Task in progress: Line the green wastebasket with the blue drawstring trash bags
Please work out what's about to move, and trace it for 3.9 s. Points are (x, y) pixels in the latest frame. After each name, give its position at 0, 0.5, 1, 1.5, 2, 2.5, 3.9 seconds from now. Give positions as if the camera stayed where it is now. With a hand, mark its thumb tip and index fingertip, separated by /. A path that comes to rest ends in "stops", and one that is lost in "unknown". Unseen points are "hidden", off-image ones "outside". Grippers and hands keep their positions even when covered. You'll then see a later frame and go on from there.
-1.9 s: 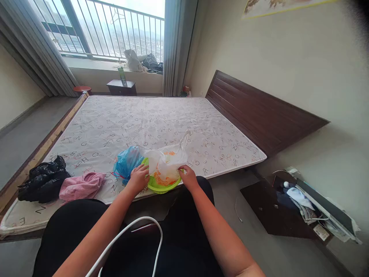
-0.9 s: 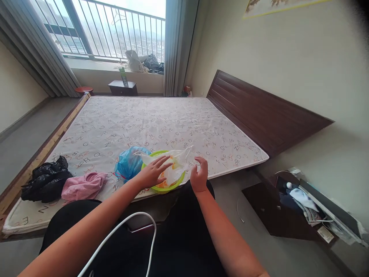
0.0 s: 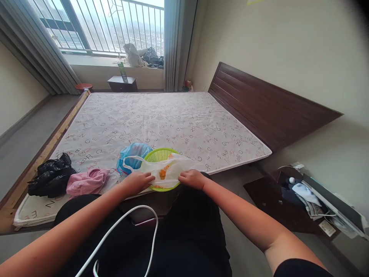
white plastic bag with orange print: (166, 171) (163, 171) (160, 164) (162, 163) (160, 167) (162, 171) (158, 175)
green wastebasket: (163, 169) (163, 169) (163, 169) (163, 169) (163, 169) (145, 161) (142, 167)
left hand: (150, 182)/(153, 182) (146, 184)/(148, 187) (145, 179)/(146, 178) (147, 166)/(148, 159) (145, 169)/(147, 163) (146, 166)/(146, 156) (141, 167)/(138, 168)
right hand: (181, 179)/(182, 182) (181, 180)/(182, 183) (180, 170)/(180, 171) (180, 159)/(182, 158) (173, 156)/(175, 151) (169, 152)/(172, 148) (164, 153)/(168, 154)

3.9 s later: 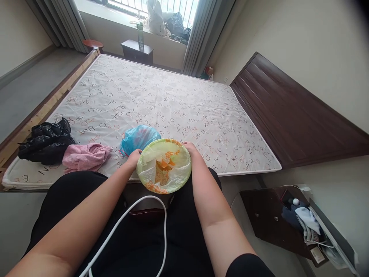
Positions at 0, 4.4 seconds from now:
white plastic bag with orange print: (164, 166) (174, 160)
green wastebasket: (164, 166) (173, 162)
left hand: (147, 154)/(143, 153) (154, 158)/(158, 141)
right hand: (176, 145)/(180, 146) (180, 172)/(178, 165)

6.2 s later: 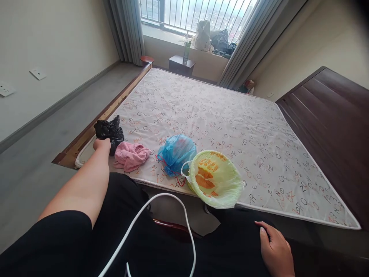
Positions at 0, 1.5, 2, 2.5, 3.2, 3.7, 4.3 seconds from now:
white plastic bag with orange print: (213, 178) (196, 164) (201, 159) (202, 159) (197, 164) (200, 163) (203, 162)
green wastebasket: (214, 180) (204, 169) (211, 169) (217, 170) (213, 172) (220, 172) (224, 172)
right hand: (261, 230)/(255, 224) (222, 176)/(227, 164) (222, 173)/(227, 160) (227, 170)/(231, 160) (235, 167)/(231, 171) (230, 176)/(228, 179) (232, 173)/(234, 167)

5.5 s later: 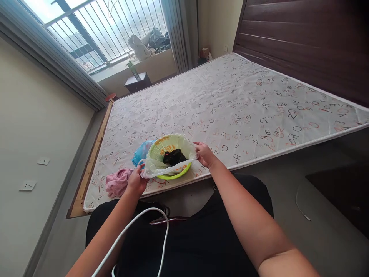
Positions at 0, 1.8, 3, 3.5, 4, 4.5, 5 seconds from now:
white plastic bag with orange print: (170, 158) (169, 161) (167, 158) (164, 163) (168, 160) (163, 157) (156, 158)
right hand: (192, 148)/(193, 143) (194, 139)/(196, 142) (200, 134)/(199, 138) (187, 151)/(182, 152) (191, 141)/(190, 143) (196, 137)/(197, 139) (200, 135)/(203, 134)

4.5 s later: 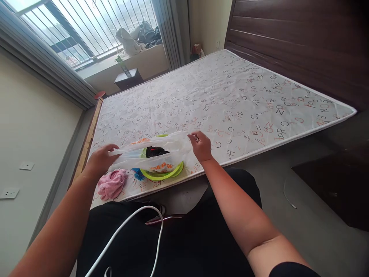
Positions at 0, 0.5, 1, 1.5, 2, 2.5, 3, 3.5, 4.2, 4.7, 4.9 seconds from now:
white plastic bag with orange print: (156, 156) (148, 157) (145, 155) (147, 153) (142, 153) (144, 157) (144, 159) (150, 156) (153, 162) stops
left hand: (119, 155)/(117, 151) (68, 165)/(76, 168) (118, 161)/(87, 144) (102, 141)/(92, 138) (107, 138)/(110, 135) (121, 136)/(125, 137) (133, 142)/(144, 153) (143, 153)/(151, 154) (144, 141)/(148, 152) (143, 145)/(152, 151) (144, 145)/(151, 150)
right hand: (188, 134)/(190, 137) (192, 132)/(195, 131) (179, 125)/(179, 108) (181, 117)/(179, 109) (156, 131)/(160, 134) (150, 128)/(155, 136) (138, 144)/(142, 144) (147, 127)/(155, 130) (147, 150)/(148, 150) (144, 141)/(147, 141) (145, 141)/(148, 144)

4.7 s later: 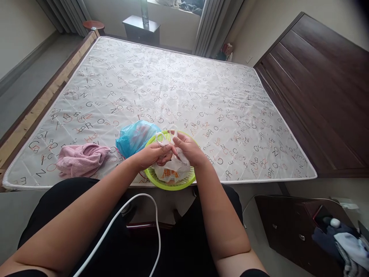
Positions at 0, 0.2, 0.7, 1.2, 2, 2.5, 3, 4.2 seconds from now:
white plastic bag with orange print: (172, 165) (172, 165) (169, 163) (168, 163) (171, 160) (175, 158) (172, 157) (167, 163)
left hand: (174, 145)/(176, 155) (173, 144)/(176, 152) (165, 131)/(165, 136) (167, 134)/(164, 140) (170, 143)/(173, 144) (162, 155)/(165, 162) (140, 140)/(141, 147) (156, 161)/(157, 149)
right hand: (172, 136)/(167, 134) (172, 137)/(169, 140) (172, 148)/(160, 141) (169, 146)/(169, 143) (179, 138)/(177, 134) (197, 128)/(198, 130) (214, 133)/(217, 136) (181, 164)/(181, 155)

